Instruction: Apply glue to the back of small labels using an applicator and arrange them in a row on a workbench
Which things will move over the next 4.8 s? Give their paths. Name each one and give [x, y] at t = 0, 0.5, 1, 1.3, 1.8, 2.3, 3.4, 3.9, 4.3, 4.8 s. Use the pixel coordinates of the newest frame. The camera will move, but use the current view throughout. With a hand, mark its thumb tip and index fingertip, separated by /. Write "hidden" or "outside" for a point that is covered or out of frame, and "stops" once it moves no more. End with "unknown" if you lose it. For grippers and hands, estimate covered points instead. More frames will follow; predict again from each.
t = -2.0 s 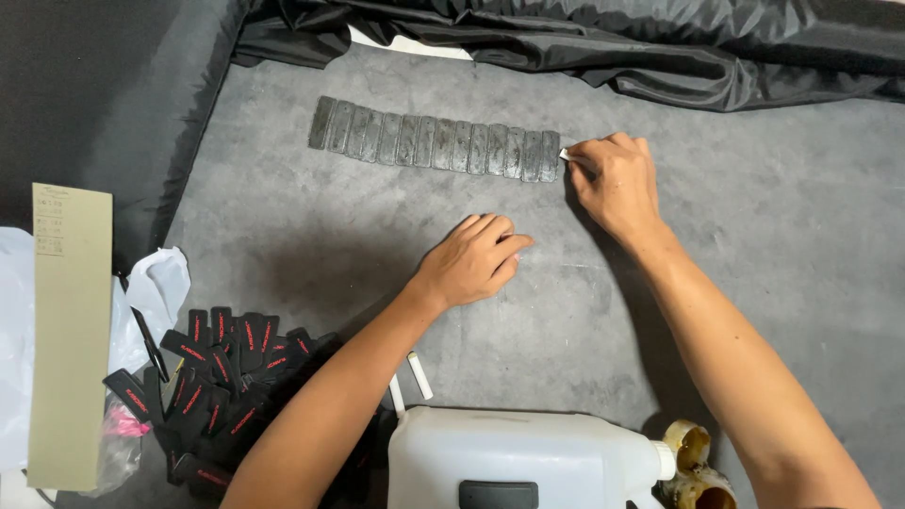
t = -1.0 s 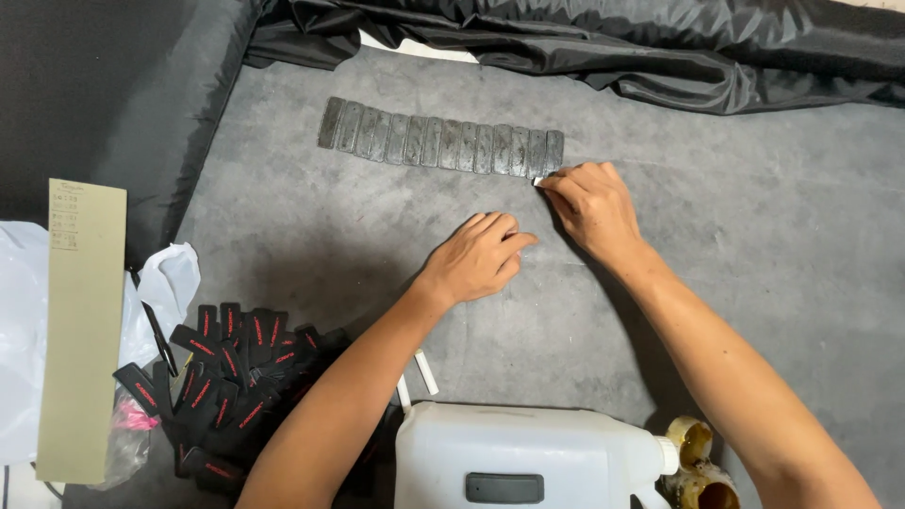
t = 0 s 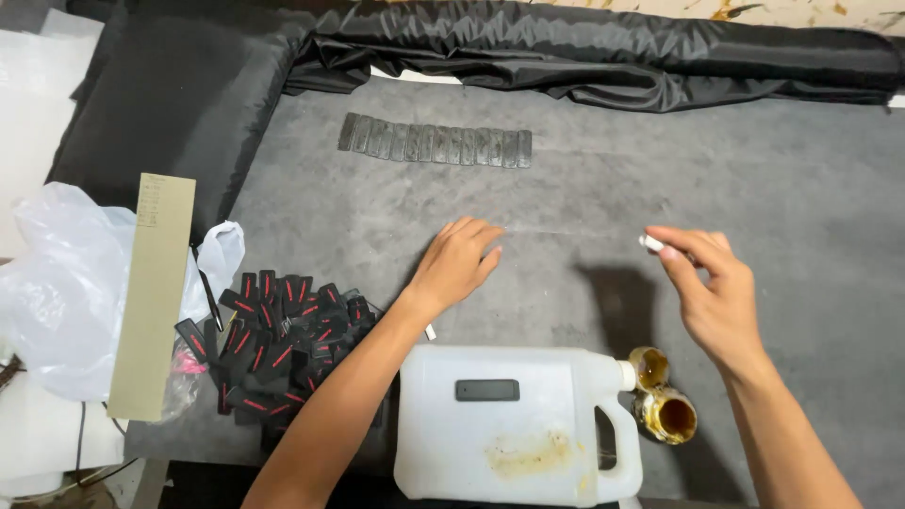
white glue applicator stick: [652, 245] [726, 449] [750, 487] [722, 457] [690, 419] [734, 437] outside [603, 470] [557, 467] [556, 470]
small black rectangular label: [486, 389] [486, 389] [491, 388] [520, 436] [539, 452] [539, 453] [535, 459] stops
left hand: [496, 253]/[498, 241] [475, 402]/[474, 369] [482, 405]/[481, 385] [515, 456]/[511, 432] [529, 476]/[523, 446] [524, 470]/[521, 450] [514, 474]/[511, 458] [515, 477]/[510, 459] [514, 478]/[506, 465] [505, 472]/[499, 466]
right hand: [664, 252]/[648, 234] [735, 456]/[738, 425] [760, 495]/[789, 489] [733, 464]/[750, 455] [692, 418]/[701, 417] [754, 437]/[738, 451] outside [620, 483]/[630, 467] [565, 473]/[564, 471] [558, 479]/[553, 473]

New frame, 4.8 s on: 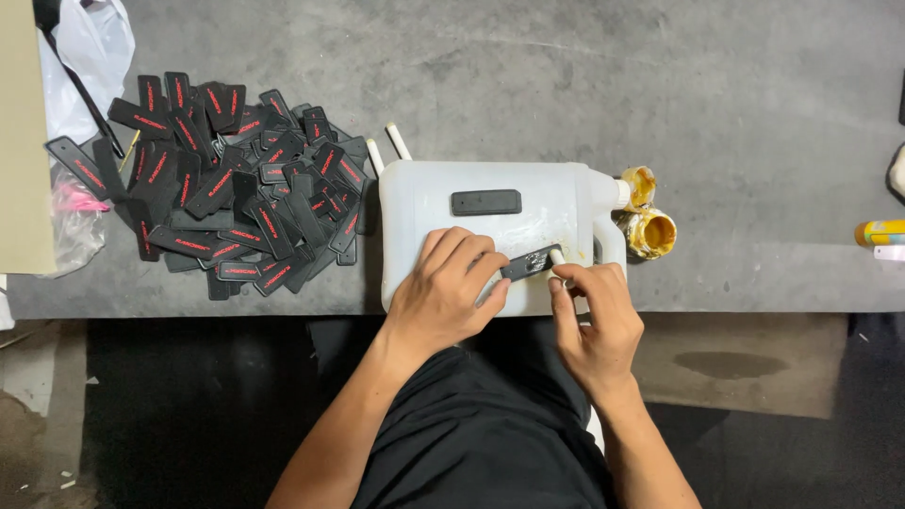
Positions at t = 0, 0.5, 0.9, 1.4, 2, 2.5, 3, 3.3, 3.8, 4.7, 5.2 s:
white glue applicator stick: [560, 264] [558, 263] [550, 266] [580, 251] [584, 255] [584, 262] [559, 271] [548, 273] [517, 280] [525, 276] [515, 290]
left hand: [507, 272]/[501, 266] [505, 272]/[500, 268] [510, 273]/[502, 266] [510, 273]/[504, 266] [513, 272]/[506, 265] [513, 275]/[507, 265] [501, 258]/[507, 249] [480, 245]/[492, 235] [478, 242]/[489, 232] stops
right hand: [560, 274]/[558, 267] [558, 271]/[558, 254] [558, 266]/[556, 255] [579, 252]/[574, 245] [586, 253]/[579, 246] [586, 264]/[580, 258] [569, 276]/[563, 269] [557, 278]/[552, 271] [526, 285]/[522, 278] [525, 274]/[521, 269] [527, 294]/[525, 286]

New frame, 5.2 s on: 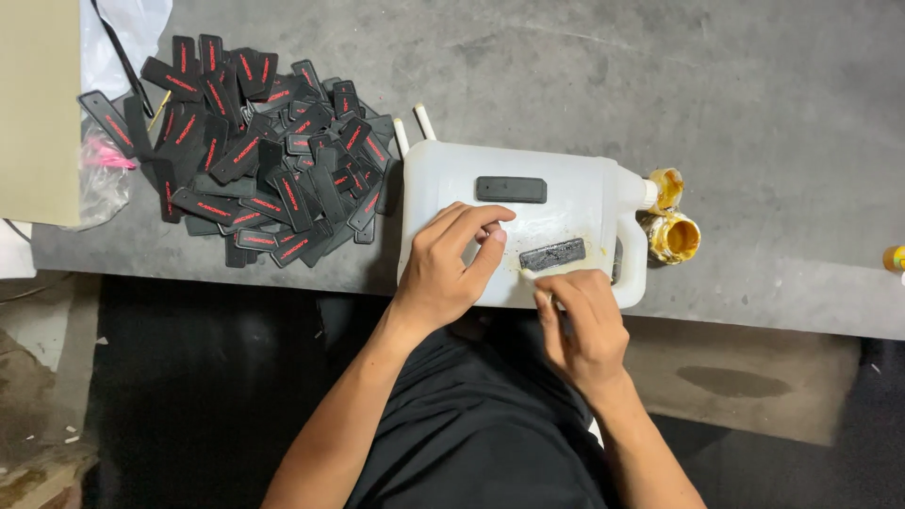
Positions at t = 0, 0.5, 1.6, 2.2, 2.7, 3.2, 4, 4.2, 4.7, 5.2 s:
white glue applicator stick: [534, 280] [586, 267] [655, 285] [691, 190] [663, 22] outside outside outside [683, 173] [729, 274]
small black rectangular label: [552, 254] [552, 254] [578, 263] outside outside outside outside stops
left hand: [498, 226]/[511, 217] [507, 235]/[519, 226] [552, 267]/[561, 261] outside outside outside outside outside [505, 195]/[507, 162] [495, 188]/[502, 172]
right hand: [546, 285]/[544, 277] [593, 272]/[590, 267] [684, 285]/[669, 277] [710, 172]/[741, 164] [667, 5]/[676, 6] outside outside outside [697, 166]/[709, 148] [745, 274]/[761, 260]

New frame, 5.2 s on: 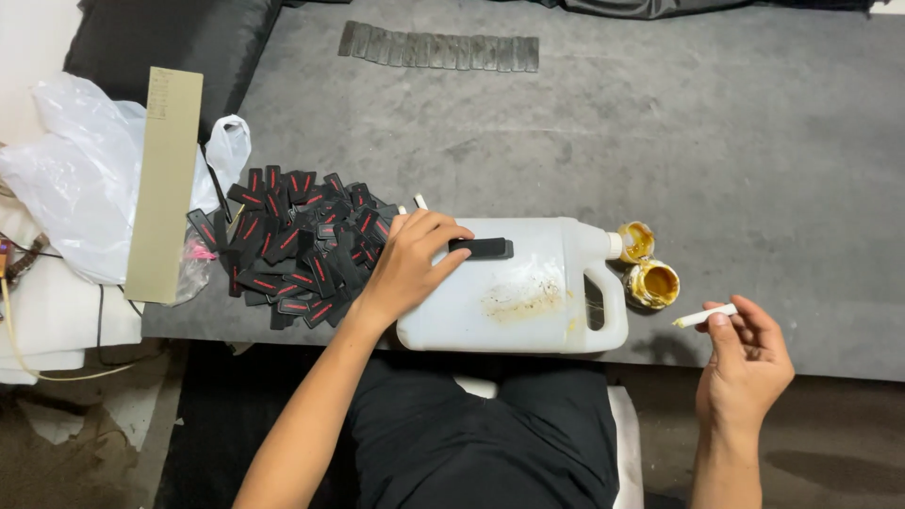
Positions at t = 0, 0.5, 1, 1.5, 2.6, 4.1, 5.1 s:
white glue applicator stick: [706, 315] [686, 288] [670, 279] [734, 293] [683, 284] outside [537, 299]
small black rectangular label: [478, 247] [525, 302] stops
left hand: [466, 253]/[470, 240] [514, 303]/[519, 294] [503, 309]/[505, 289] [502, 306]/[502, 286] [497, 303]/[498, 288] [493, 308]/[494, 291] [498, 312]/[494, 297]
right hand: [718, 313]/[735, 300] [695, 288]/[707, 280] [676, 278]/[689, 273] [753, 299]/[752, 291] [703, 282]/[702, 285] outside [554, 307]/[540, 295]

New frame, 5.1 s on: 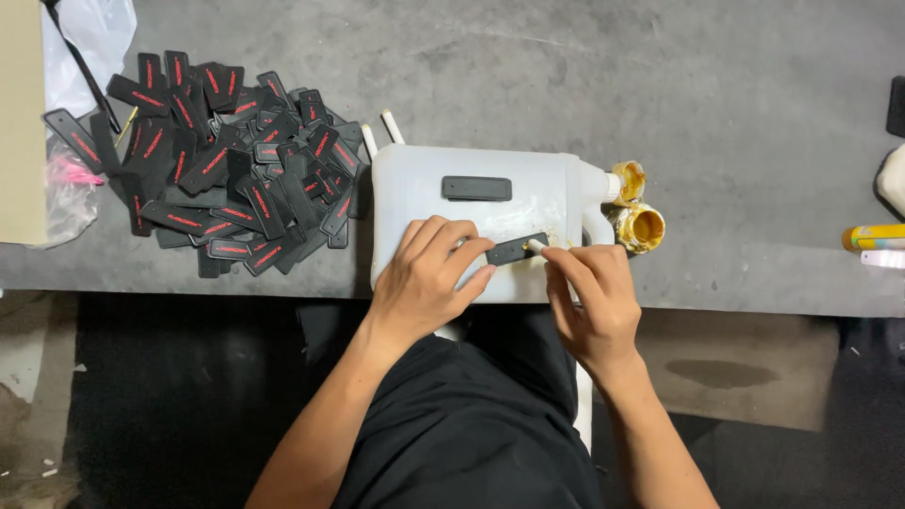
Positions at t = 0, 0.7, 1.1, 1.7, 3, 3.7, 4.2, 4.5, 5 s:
white glue applicator stick: [540, 249] [541, 246] [545, 245] [520, 253] [506, 258] [546, 253] [555, 236] [552, 231] [559, 253]
left hand: [492, 262]/[490, 245] [489, 260]/[484, 246] [488, 259]/[483, 246] [457, 251]/[483, 228] [436, 251]/[477, 222] [448, 253]/[480, 227] [472, 254]/[483, 234] stops
right hand: [558, 258]/[546, 246] [545, 248]/[547, 232] [551, 247]/[549, 238] [525, 256]/[520, 248] [514, 265]/[507, 257] [554, 254]/[552, 246] [554, 240]/[555, 228] [555, 231]/[557, 221] [564, 253]/[564, 245]

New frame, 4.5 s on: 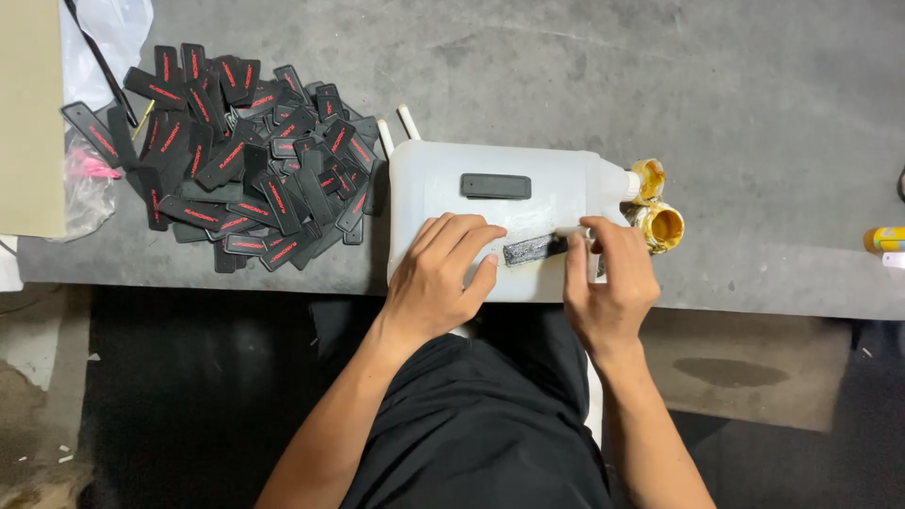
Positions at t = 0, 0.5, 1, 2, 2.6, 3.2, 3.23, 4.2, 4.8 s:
white glue applicator stick: [573, 232] [579, 254] [579, 236] [643, 287] [651, 272] [676, 84] [674, 68] outside outside
small black rectangular label: [536, 249] [536, 249] [536, 249] [541, 252] [565, 236] outside outside outside outside
left hand: [492, 253]/[503, 235] [491, 253]/[503, 234] [490, 253]/[504, 231] [522, 272]/[514, 246] [546, 236]/[555, 216] outside outside outside outside
right hand: [576, 231]/[579, 222] [584, 254]/[584, 246] [587, 236]/[588, 227] [654, 291]/[664, 283] [665, 272]/[677, 254] [681, 78]/[700, 70] [679, 62]/[695, 53] outside outside

